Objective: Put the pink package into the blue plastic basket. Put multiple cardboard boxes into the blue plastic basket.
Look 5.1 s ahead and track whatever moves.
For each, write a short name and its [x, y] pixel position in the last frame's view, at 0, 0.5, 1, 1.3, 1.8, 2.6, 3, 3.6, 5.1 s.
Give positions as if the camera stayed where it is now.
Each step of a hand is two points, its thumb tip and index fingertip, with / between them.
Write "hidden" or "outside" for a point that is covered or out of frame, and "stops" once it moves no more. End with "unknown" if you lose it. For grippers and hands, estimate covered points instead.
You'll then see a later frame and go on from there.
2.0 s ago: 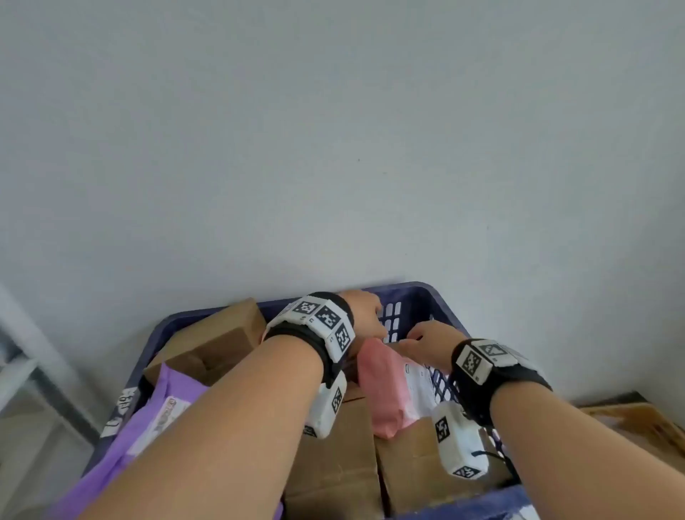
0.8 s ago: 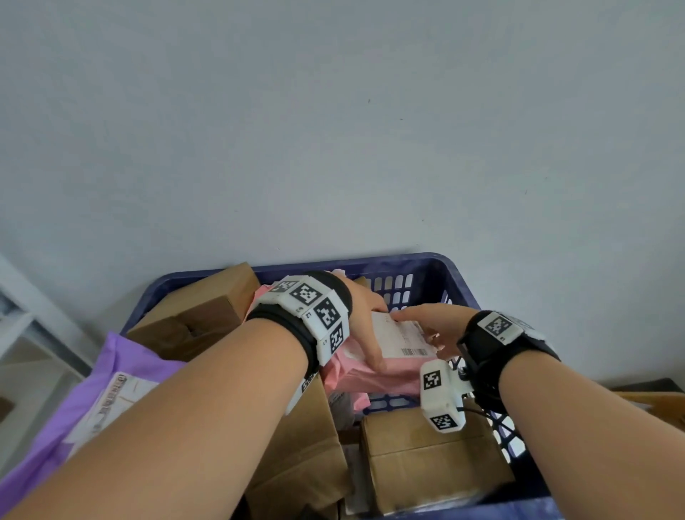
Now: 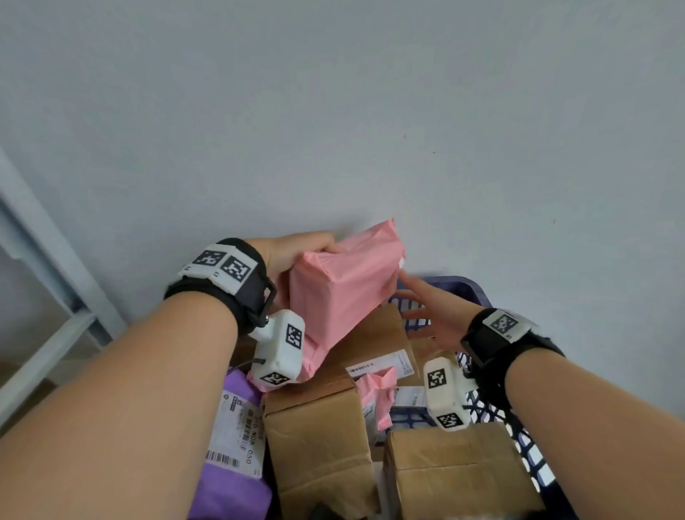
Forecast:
large pink package: [342, 289] [327, 309] [188, 301] stops
cardboard box with red-marked label: [372, 345] [372, 345] [417, 353] [437, 357] [371, 315] [343, 345] [342, 347] [350, 353] [348, 371]
small labeled cardboard box: hidden hidden hidden [438, 370] [438, 370] [404, 367] [407, 403] [418, 373] [402, 275]
left hand: [347, 268]/[339, 279] [310, 249]/[302, 248] [404, 378]/[406, 339] [400, 377]/[393, 353] [327, 319]/[368, 259] [302, 347]/[347, 313] [304, 349]/[349, 311] [297, 355]/[346, 313] [303, 349]/[340, 308]
right hand: [397, 272]/[393, 299] [377, 341]/[394, 310] [440, 351]/[417, 354] [435, 339]/[429, 349] [394, 387]/[379, 385] [411, 394]/[396, 335] [396, 378]/[379, 347] [406, 370]/[401, 320] [447, 284]/[401, 224]

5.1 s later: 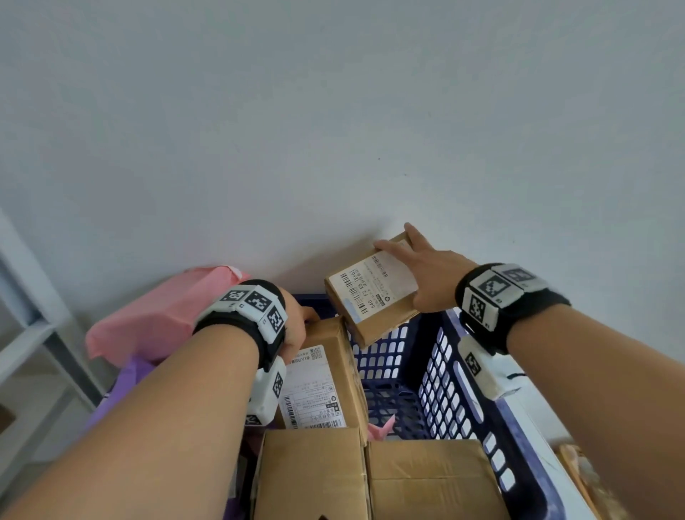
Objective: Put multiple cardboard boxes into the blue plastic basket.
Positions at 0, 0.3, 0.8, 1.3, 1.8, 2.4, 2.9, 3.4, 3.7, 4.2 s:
cardboard box with red-marked label: [321, 381] [320, 379] [318, 379] [315, 375] [318, 375] [341, 336] [360, 300] [380, 326] [375, 355] [384, 366]
small labeled cardboard box: [375, 289] [369, 297] [396, 349] [380, 366] [384, 388] [384, 399] stops
left hand: [277, 361]/[315, 321] [280, 360]/[316, 321] [272, 363]/[315, 326] [269, 366]/[318, 329] [271, 370]/[319, 328] [284, 348]/[309, 307] [342, 279]/[324, 290] [352, 300]/[345, 318] [338, 344]/[340, 353] [339, 346]/[332, 358]
right hand: [417, 298]/[375, 240] [402, 335]/[368, 249] [402, 380]/[378, 300] [379, 402]/[366, 330] [374, 379]/[365, 357] [366, 351]/[351, 303] [372, 286]/[373, 264] [375, 352]/[364, 281] [380, 389]/[363, 314] [380, 387]/[367, 333]

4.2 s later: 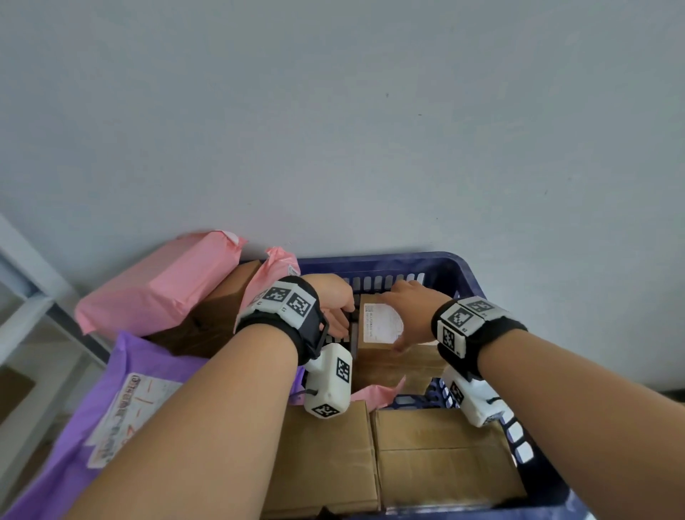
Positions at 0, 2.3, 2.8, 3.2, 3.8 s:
taped cardboard box with label: [444, 456] [444, 456] [436, 456] stops
creased brown cardboard box: [323, 459] [323, 459] [320, 462] [301, 465] [301, 468]
small crumpled pink mailer: [377, 396] [321, 363] [329, 356] stops
left hand: [346, 313]/[339, 325] [325, 328]/[318, 319] [357, 406]/[361, 394] [327, 416]/[335, 412] [347, 432]/[331, 414]
right hand: [390, 355]/[376, 298] [339, 322]/[327, 293] [396, 463]/[387, 420] [413, 507]/[409, 440] [389, 402]/[355, 399]

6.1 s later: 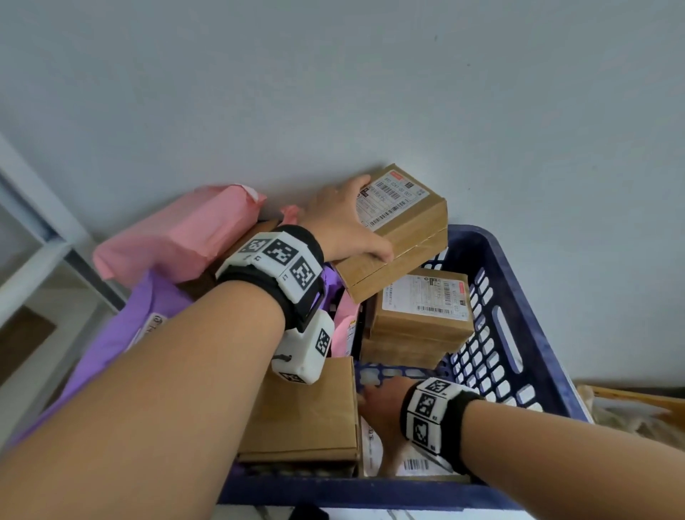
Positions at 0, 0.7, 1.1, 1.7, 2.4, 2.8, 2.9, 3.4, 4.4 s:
taped cardboard box with label: [391, 231] [393, 231] [394, 239] [404, 264] [430, 349] [428, 377] [422, 377] [421, 380] hidden
small cardboard box with white label: [401, 450] [397, 392] [415, 390] [431, 465] stops
pink mailer with white label: [290, 236] [290, 236] [290, 236] [290, 236] [290, 236] [290, 236] [290, 236] [290, 236] [280, 290]
left hand: [401, 259]/[368, 179] [397, 254]/[367, 180] [395, 270]/[378, 186] [390, 300]/[381, 218] [387, 289]/[375, 268] [373, 305]/[365, 313] [365, 307]/[360, 316] [352, 292]/[355, 298] [290, 240]/[303, 249]
right hand: [387, 481]/[350, 393] [392, 397]/[362, 361] [391, 369]/[381, 346] [421, 290]/[428, 224] [439, 385]/[426, 294] [441, 418]/[392, 320] [420, 418]/[377, 321] [390, 407]/[377, 339] [298, 440]/[253, 354]

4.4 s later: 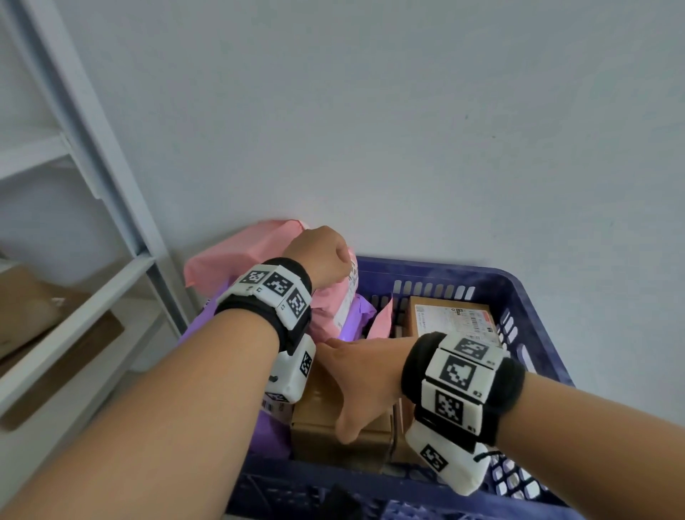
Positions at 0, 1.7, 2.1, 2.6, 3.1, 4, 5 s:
creased brown cardboard box: [340, 413] [405, 309] [392, 275] [387, 248] [388, 249] stops
flat cardboard box with label: hidden [337, 445] [337, 445] [333, 445] [328, 457] [337, 438] [344, 447]
left hand: [338, 266]/[348, 274] [377, 238]/[372, 267] [398, 280]/[377, 240] [377, 263]/[352, 224] [372, 265]/[349, 224] [374, 270]/[355, 228] [374, 271]/[355, 231]
right hand: [336, 436]/[300, 359] [396, 279]/[394, 227] [401, 238]/[408, 206] [349, 439]/[362, 420] [357, 489]/[317, 411] [340, 472]/[322, 400] [358, 488]/[325, 403]

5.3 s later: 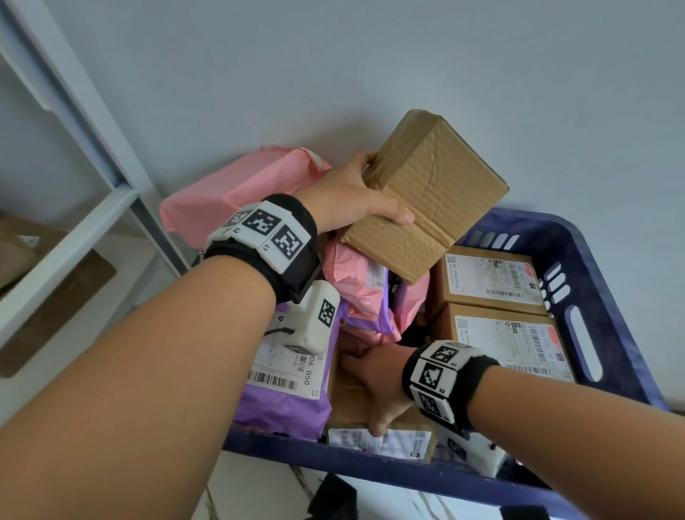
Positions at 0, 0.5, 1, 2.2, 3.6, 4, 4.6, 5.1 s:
creased brown cardboard box: [425, 193] [425, 192] [424, 190] [425, 185] [439, 100] [432, 144] [450, 196] [452, 285]
flat cardboard box with label: [377, 413] [379, 416] [377, 416] [393, 406] stops
left hand: [413, 215]/[387, 162] [412, 214]/[388, 160] [412, 210]/[387, 161] [421, 199]/[392, 158] [379, 21]/[377, 100] [423, 111]/[401, 109] [439, 112]/[425, 162] [354, 290]/[364, 285]
right hand: [377, 435]/[344, 365] [378, 432]/[346, 383] [377, 377]/[350, 358] [368, 356]/[368, 352] [424, 164]/[496, 54] [411, 203]/[433, 107] [451, 247]/[481, 99] [466, 328]/[473, 183]

